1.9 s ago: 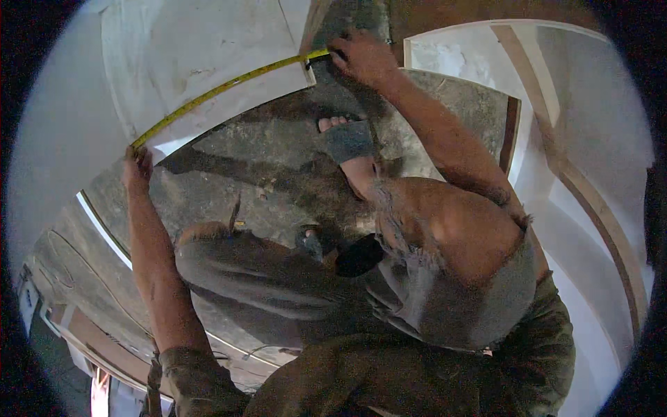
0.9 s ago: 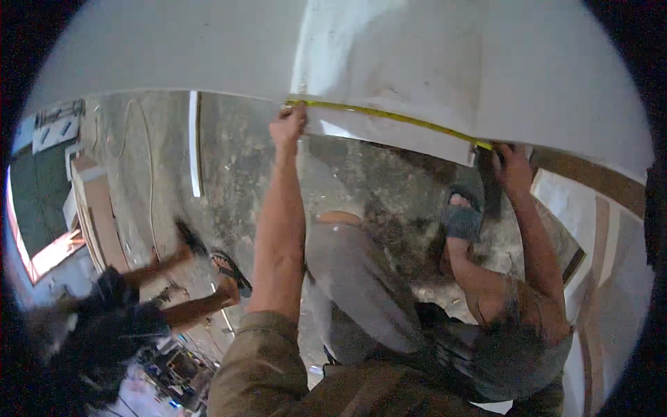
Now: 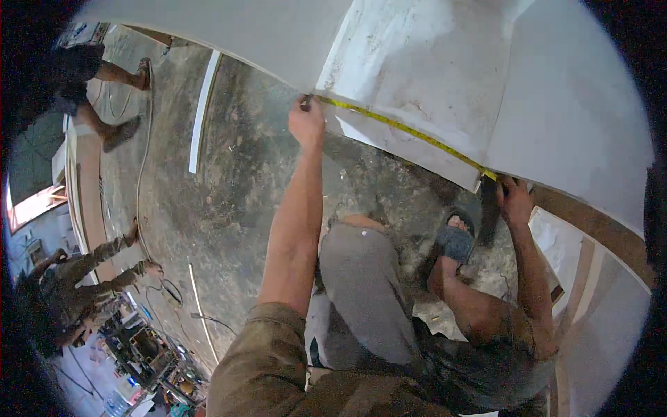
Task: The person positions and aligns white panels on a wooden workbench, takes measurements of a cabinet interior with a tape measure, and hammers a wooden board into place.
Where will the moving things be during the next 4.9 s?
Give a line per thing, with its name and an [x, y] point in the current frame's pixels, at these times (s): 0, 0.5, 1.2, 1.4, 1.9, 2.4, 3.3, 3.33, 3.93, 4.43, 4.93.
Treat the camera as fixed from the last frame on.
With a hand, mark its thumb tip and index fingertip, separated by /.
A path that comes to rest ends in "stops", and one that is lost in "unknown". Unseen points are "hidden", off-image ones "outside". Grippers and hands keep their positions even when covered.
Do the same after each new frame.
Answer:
yellow tape measure with blue case: [409, 129] [417, 133] [408, 128] [416, 131] [416, 146] [410, 141] stops
left hand: [318, 94]/[307, 94] [308, 89]/[298, 96] [301, 87]/[294, 93] [306, 88]/[297, 96] [310, 105]/[303, 109] [309, 105]/[304, 106] [308, 101]/[303, 99] stops
right hand: [503, 186]/[506, 175] [499, 183]/[504, 176] [495, 183]/[501, 173] [499, 184]/[504, 176] [502, 195]/[505, 185] stops

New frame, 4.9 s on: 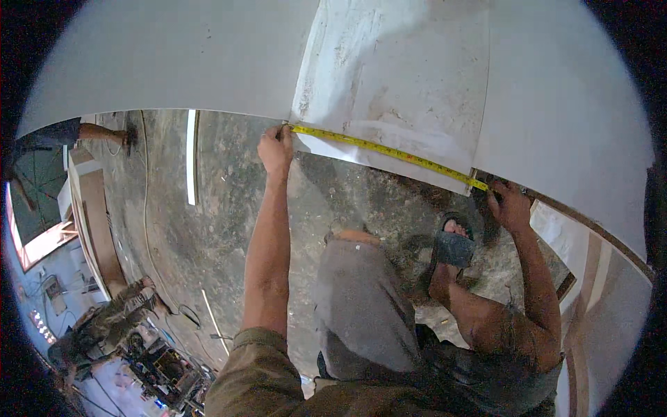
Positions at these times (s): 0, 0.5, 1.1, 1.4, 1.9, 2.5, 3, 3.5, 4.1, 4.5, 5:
yellow tape measure with blue case: [392, 152] [395, 148] [397, 144] stops
left hand: [287, 124]/[283, 124] [290, 119]/[284, 123] [285, 116]/[275, 123] [281, 115]/[272, 119] [282, 112]/[271, 116] [278, 111]/[267, 114] [280, 111]/[269, 114] [277, 110]/[267, 114] [277, 113]/[268, 117] [289, 114]/[277, 117] [287, 113]/[277, 113]
right hand: [490, 193]/[493, 183] [494, 191]/[498, 182] [488, 182]/[493, 171] [486, 182]/[492, 174] [487, 179]/[493, 171] [485, 177]/[491, 170] [486, 178]/[492, 171] [485, 176]/[490, 169] [482, 178]/[487, 171] [487, 182]/[492, 173] [487, 180]/[492, 171]

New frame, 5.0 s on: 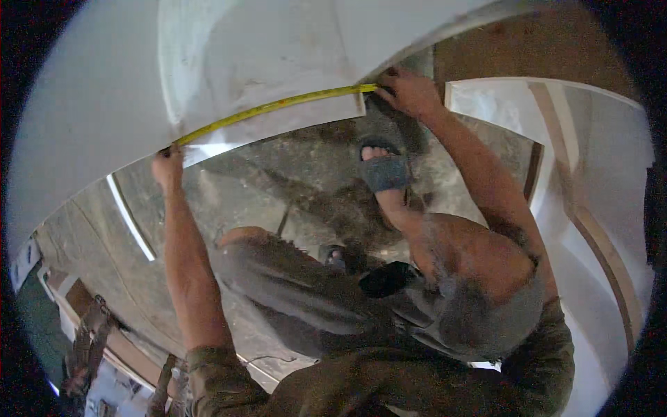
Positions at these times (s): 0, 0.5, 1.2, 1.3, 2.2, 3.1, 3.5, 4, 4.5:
yellow tape measure with blue case: [273, 105] [270, 105] [274, 104] [275, 105] [271, 109] [275, 169] [254, 411] outside outside
left hand: [176, 139]/[170, 143] [169, 142]/[163, 148] [171, 142]/[165, 148] [172, 141]/[167, 147] [170, 143]/[162, 150] [161, 207]/[161, 214] [130, 369]/[139, 367] [342, 396]/[337, 391] [297, 410]/[295, 403]
right hand: [381, 89]/[384, 79] [376, 88]/[379, 80] [375, 87]/[379, 81] [377, 89]/[381, 82] [376, 92]/[377, 82] [431, 135]/[431, 121] [500, 392]/[497, 355] outside outside

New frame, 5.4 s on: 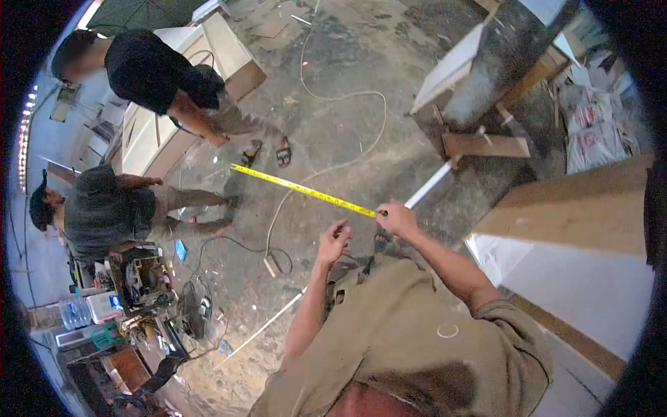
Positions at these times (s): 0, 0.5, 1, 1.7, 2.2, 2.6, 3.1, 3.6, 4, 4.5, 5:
yellow tape measure with blue case: [306, 191] [300, 74] [331, 15] outside outside outside outside outside stops
left hand: [350, 227]/[346, 220] [336, 128]/[339, 136] [326, 68]/[323, 77] [326, 4]/[324, 9] outside outside outside outside stops
right hand: [376, 214]/[379, 210] [341, 131]/[349, 133] [324, 65]/[330, 67] outside outside outside outside outside stops

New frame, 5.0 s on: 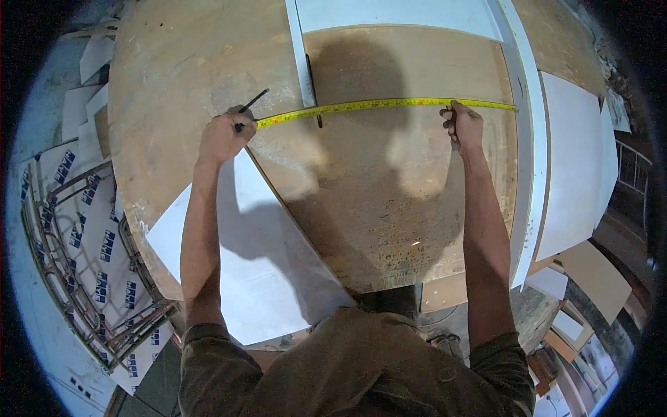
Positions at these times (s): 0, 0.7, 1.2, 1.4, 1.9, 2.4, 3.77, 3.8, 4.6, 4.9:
yellow tape measure with blue case: [381, 103] [387, 101] [405, 103] [396, 108] [395, 102] [362, 107] [246, 286] stops
black pencil: [253, 101] [251, 101] [254, 106] [252, 108] [249, 102] [233, 121] [214, 256] stops
large pinkish-white panel: [571, 163] [571, 163] [571, 163] [571, 163] [571, 163] [571, 163] [571, 163] [571, 163] [579, 180] [582, 137]
left hand: [249, 125]/[248, 123] [249, 119]/[249, 118] [249, 122]/[249, 120] [253, 122]/[254, 121] [250, 124]/[251, 123] [239, 133]/[238, 130] [327, 236]/[315, 219] [364, 239]/[355, 222] [546, 245]/[548, 234] [516, 250]/[515, 241]
right hand: [454, 99]/[449, 107] [530, 161]/[545, 157] [522, 170]/[528, 171] [523, 169]/[528, 171] [523, 165]/[529, 166] [348, 35]/[346, 21] [491, 296]/[492, 293] [502, 293]/[503, 289] [572, 236]/[566, 225] [588, 197]/[583, 197]

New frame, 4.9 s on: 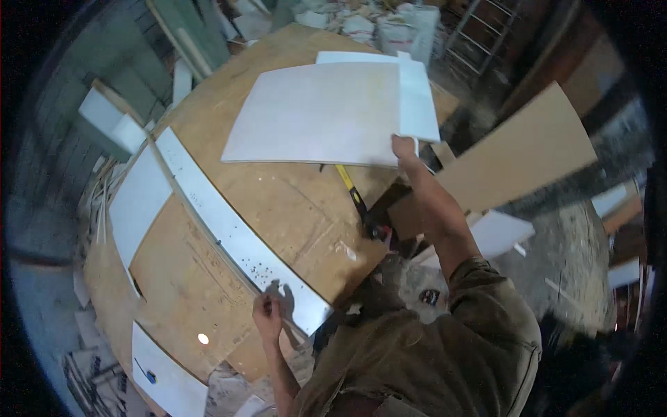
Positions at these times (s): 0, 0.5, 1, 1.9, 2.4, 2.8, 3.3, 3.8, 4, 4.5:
long T-shaped wooden guide with white strip: [231, 236] [231, 236] [231, 236] [234, 258] [223, 278] [214, 261] [210, 253] [211, 268] [214, 272] [213, 273]
claw hammer with yellow and black handle: [352, 193] [352, 193] [352, 193] [352, 193] [352, 193] [352, 193] [354, 177] [312, 258] [294, 262] [277, 293]
left hand: [275, 297]/[272, 290] [287, 344]/[278, 345] [297, 337]/[289, 333] [282, 337]/[284, 332] outside/[239, 398] [260, 377]/[240, 376] [245, 389]/[236, 391] [199, 402]/[192, 402] [197, 404]/[188, 402] [196, 401]/[186, 398]
right hand: [392, 132]/[394, 138] [384, 163]/[383, 163] [387, 222]/[386, 204] [355, 274]/[352, 267] [351, 345]/[309, 335] [337, 252]/[323, 242] [373, 198]/[377, 193] [342, 261]/[342, 249] [314, 280]/[318, 283] [284, 299]/[296, 303]

